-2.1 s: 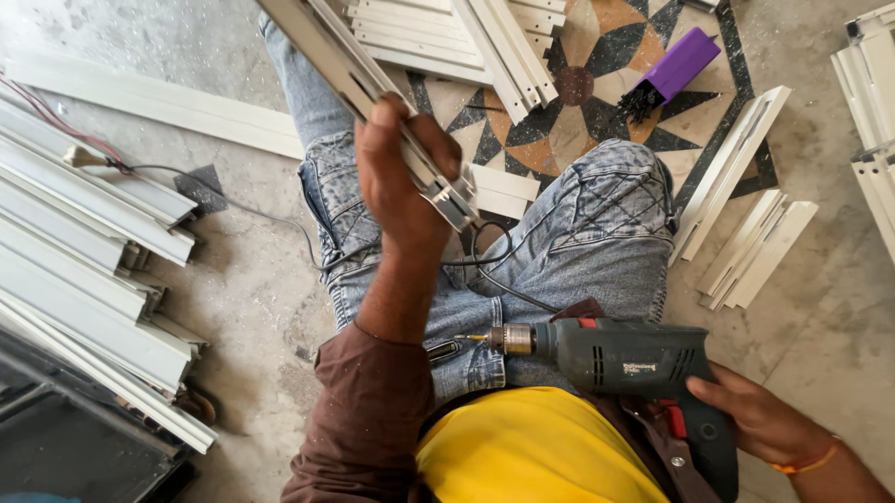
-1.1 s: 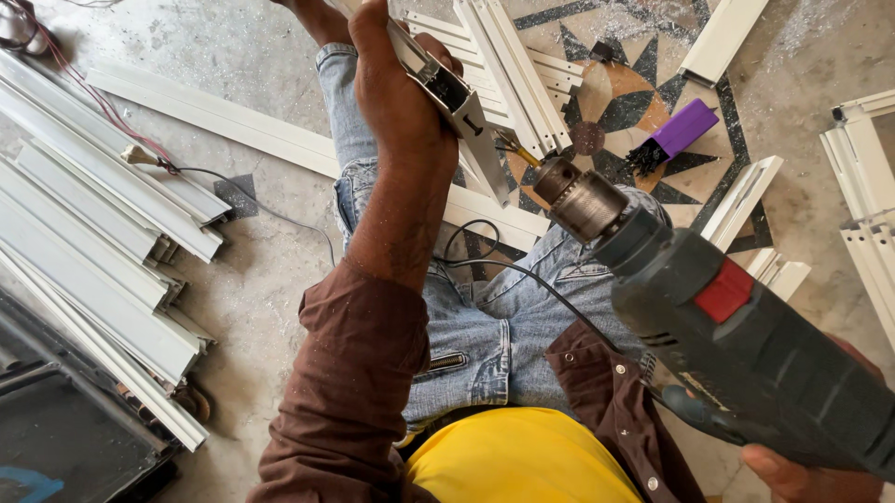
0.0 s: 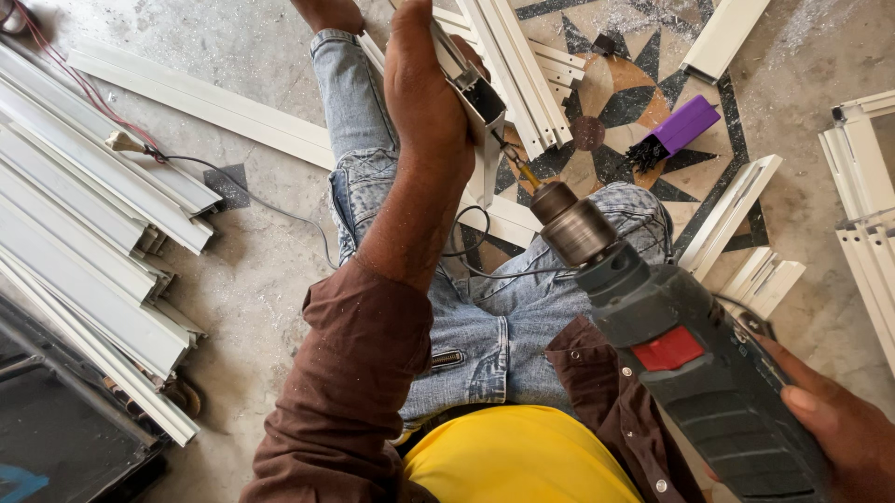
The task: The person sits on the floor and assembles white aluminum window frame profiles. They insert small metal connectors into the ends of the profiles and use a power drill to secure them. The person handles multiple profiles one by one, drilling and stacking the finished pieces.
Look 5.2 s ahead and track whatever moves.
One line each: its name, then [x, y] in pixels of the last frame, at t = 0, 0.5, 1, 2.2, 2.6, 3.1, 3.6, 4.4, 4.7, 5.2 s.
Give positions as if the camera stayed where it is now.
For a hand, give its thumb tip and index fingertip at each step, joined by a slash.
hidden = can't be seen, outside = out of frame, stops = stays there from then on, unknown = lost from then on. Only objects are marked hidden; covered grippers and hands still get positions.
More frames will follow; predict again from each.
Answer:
dark green power drill: [692, 370] [668, 367] [713, 399] [630, 377] stops
assembled white aluminum frame: [454, 63] [467, 78] [452, 85] [719, 184] [649, 141] outside outside outside outside outside
left hand: [410, 10]/[452, 35] [428, 24]/[464, 28] [437, 54]/[458, 72] [700, 315]/[672, 260] [634, 196]/[719, 214] [398, 185]/[403, 179] [352, 232]/[334, 220] [361, 231]/[341, 217] [369, 232]/[351, 215] [379, 228]/[362, 210]
right hand: [772, 384]/[733, 343] [721, 441]/[733, 389] [774, 462]/[765, 404] [618, 332]/[632, 258] [657, 301]/[693, 249] outside outside outside outside [673, 196]/[705, 154]

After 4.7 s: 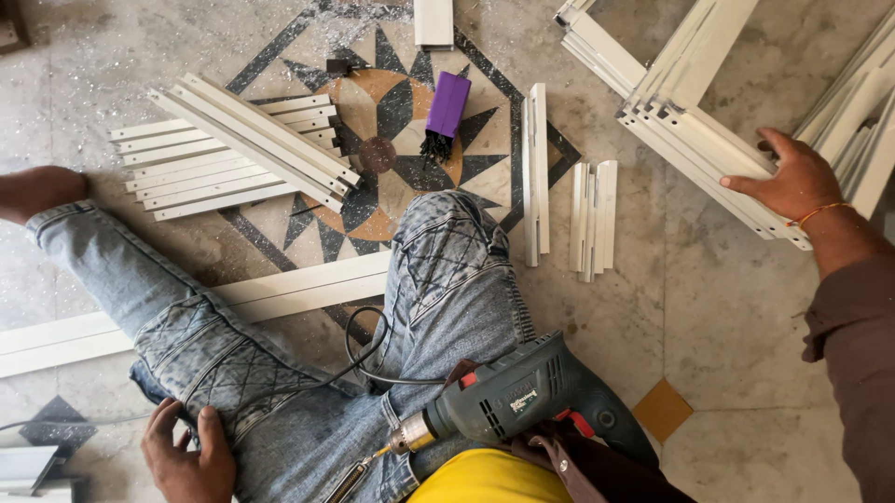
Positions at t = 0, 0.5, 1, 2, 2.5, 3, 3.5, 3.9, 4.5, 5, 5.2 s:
assembled white aluminum frame: [724, 144] [662, 121] stops
white aluminum profile with end holes: [274, 129] [274, 129] [299, 137] [255, 185] [297, 293] [297, 302] [300, 300] [290, 340] [280, 311] [313, 341] [280, 325]
plain white aluminum profile: [541, 168] [541, 168] [541, 168] [541, 168] [541, 168] [541, 168] [554, 153] [568, 157] [452, 156] [202, 228] [96, 250]
left hand: [209, 411]/[178, 409] [210, 410]/[180, 405] [205, 419]/[181, 414] [208, 420]/[183, 415] [312, 351]/[256, 301] [326, 318]/[277, 281] [327, 306]/[280, 274] [308, 323]/[276, 312] [305, 343]/[313, 305] [277, 307]/[276, 280] [203, 324]/[209, 283]
right hand: [725, 184]/[769, 128] [457, 190]/[457, 137] [347, 182]/[366, 188] [335, 199]/[340, 171] [304, 361]/[284, 307] [531, 201]/[525, 180] [555, 231]/[561, 222] [579, 212]/[583, 207] [428, 200]/[405, 132] [313, 182]/[303, 153] [441, 131]/[442, 133]

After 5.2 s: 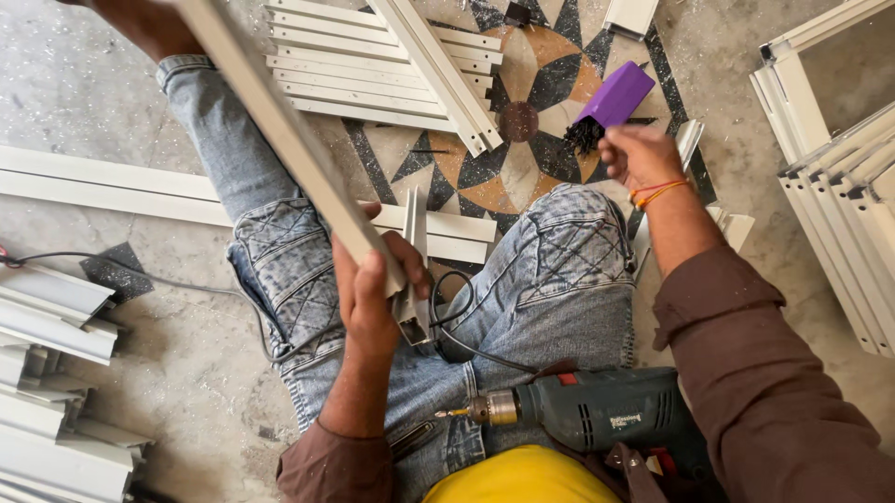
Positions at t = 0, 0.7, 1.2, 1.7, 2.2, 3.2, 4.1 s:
white aluminum profile with end holes: [415, 272] [420, 257] [422, 284] [390, 238] [379, 231] [401, 275] [397, 281]
plain white aluminum profile: [287, 133] [294, 119] [300, 147] [253, 147] [228, 148] [234, 197] [203, 207]
long black screw: hidden hidden [618, 164] [556, 206] [395, 289] [403, 291] [400, 285]
left hand: [376, 253]/[375, 207] [376, 243]/[375, 201] [385, 235]/[383, 197] [314, 173]/[338, 152] [282, 160]/[312, 146] [321, 217]/[342, 186] [318, 231]/[332, 197]
right hand: [606, 128]/[604, 130] [587, 147]/[587, 157] [638, 157]/[639, 158] [555, 221]/[551, 204] [424, 321]/[409, 312] [423, 307]/[418, 300] [420, 299]/[410, 308]

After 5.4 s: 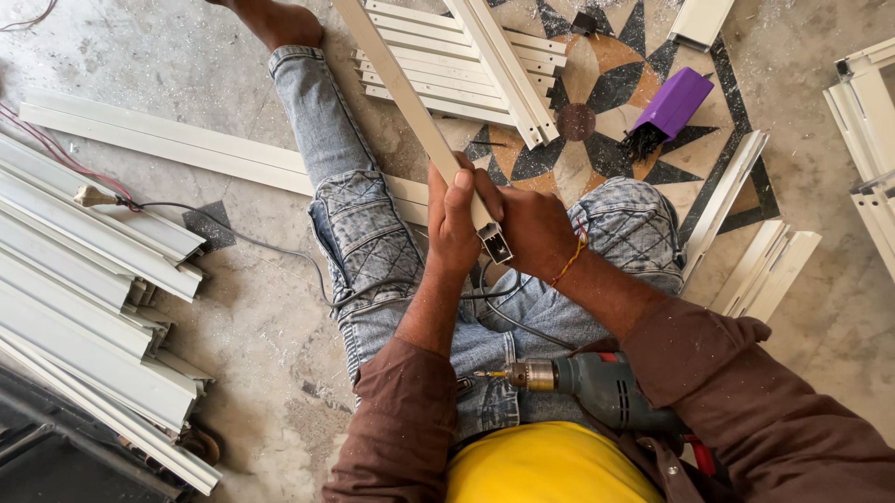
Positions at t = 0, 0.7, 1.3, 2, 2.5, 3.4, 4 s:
dark green power drill: [618, 393] [650, 412] [788, 325] [637, 291] [630, 287] [621, 283] [620, 289]
white aluminum profile with end holes: [495, 246] [468, 193] [464, 179] [457, 157] stops
plain white aluminum profile: [399, 91] [333, 68] [332, 58] [335, 42] stops
long black screw: hidden [476, 199] [461, 167] [452, 130] stops
left hand: [460, 172]/[473, 169] [398, 116]/[421, 124] [383, 94]/[406, 103] [373, 56]/[406, 60] [373, 54]/[404, 58] [372, 51]/[403, 45] [379, 56]/[409, 58]
right hand: [489, 236]/[488, 206] [724, 405]/[723, 398] [795, 404]/[755, 366] [662, 341]/[632, 289] [660, 344]/[632, 290] [664, 336]/[617, 290] [645, 344]/[617, 293]

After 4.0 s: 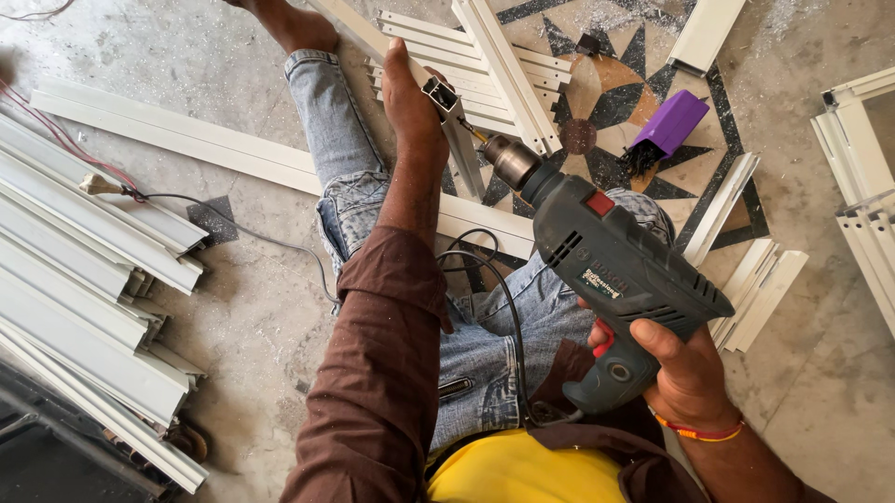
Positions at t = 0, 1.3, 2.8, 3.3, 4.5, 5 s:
dark green power drill: [618, 263] [608, 267] [631, 359] stops
white aluminum profile with end holes: [463, 148] [467, 146] [614, 286] [555, 240] [527, 211] [509, 219]
plain white aluminum profile: [357, 28] [373, 23] [360, 79] [423, 117] [482, 94] [437, 89]
slotted white aluminum profile: [720, 210] [720, 210] [720, 210] [720, 210] [733, 220] [832, 136]
left hand: [392, 46]/[421, 51] [406, 44]/[430, 43] [340, 219]/[404, 208] [485, 235]/[468, 174] [542, 232]/[528, 187] [524, 240]/[524, 200]
right hand: [639, 324]/[613, 279] [619, 336]/[610, 290] [809, 343]/[766, 249] [537, 249]/[539, 219] [682, 294]/[718, 284] [782, 251]/[789, 203]

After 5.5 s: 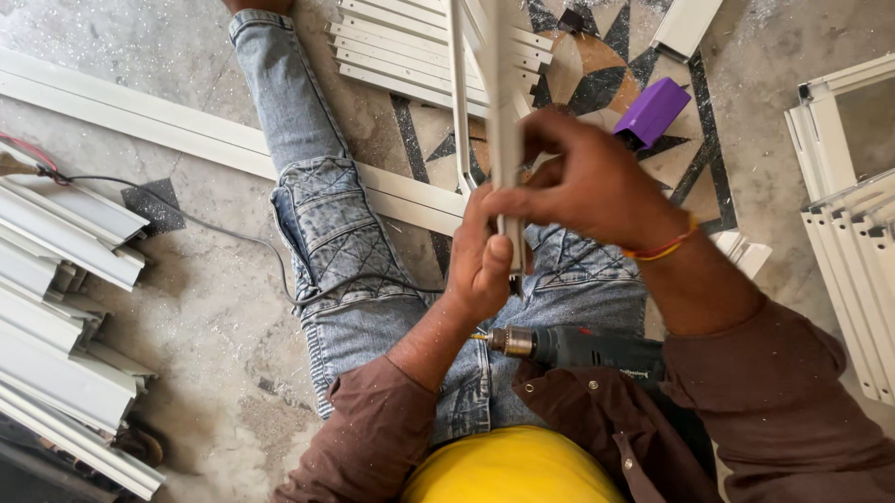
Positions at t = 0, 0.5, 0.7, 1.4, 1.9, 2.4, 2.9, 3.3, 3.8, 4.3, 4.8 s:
white aluminum profile with end holes: [512, 277] [488, 232] [485, 213] [487, 193] [494, 247] [476, 217] [469, 210] [474, 213] [469, 204] [471, 205] [487, 221]
plain white aluminum profile: [457, 84] [461, 61] [444, 54] [443, 44] [433, 70] [401, 80] [368, 76] [382, 75] [408, 93] [412, 94] [416, 92]
slotted white aluminum profile: [501, 112] [413, 80] [401, 60] [410, 54] [413, 88] [391, 102] [357, 98] [371, 98] [394, 105] [400, 107] [418, 116]
long black screw: hidden hidden hidden hidden [638, 201] [540, 310] [517, 284] [520, 269] [524, 244] [505, 241] [499, 233]
left hand: [497, 240]/[512, 197] [444, 194]/[472, 187] [433, 182]/[463, 176] [452, 172]/[470, 168] [448, 166]/[467, 162] [411, 134]/[437, 133] [391, 133]/[422, 131] [398, 135]/[429, 132] [391, 130]/[427, 125] [394, 129]/[429, 127] [415, 141]/[444, 139]
right hand: [504, 204]/[506, 149] [647, 124]/[638, 121] [621, 166]/[623, 161] [618, 152]/[618, 161] [654, 204]/[660, 222] [535, 287]/[537, 278] [532, 293]/[512, 277] [529, 271]/[526, 270] [525, 285]/[518, 269] [525, 276]/[524, 266] [515, 256]/[514, 247]

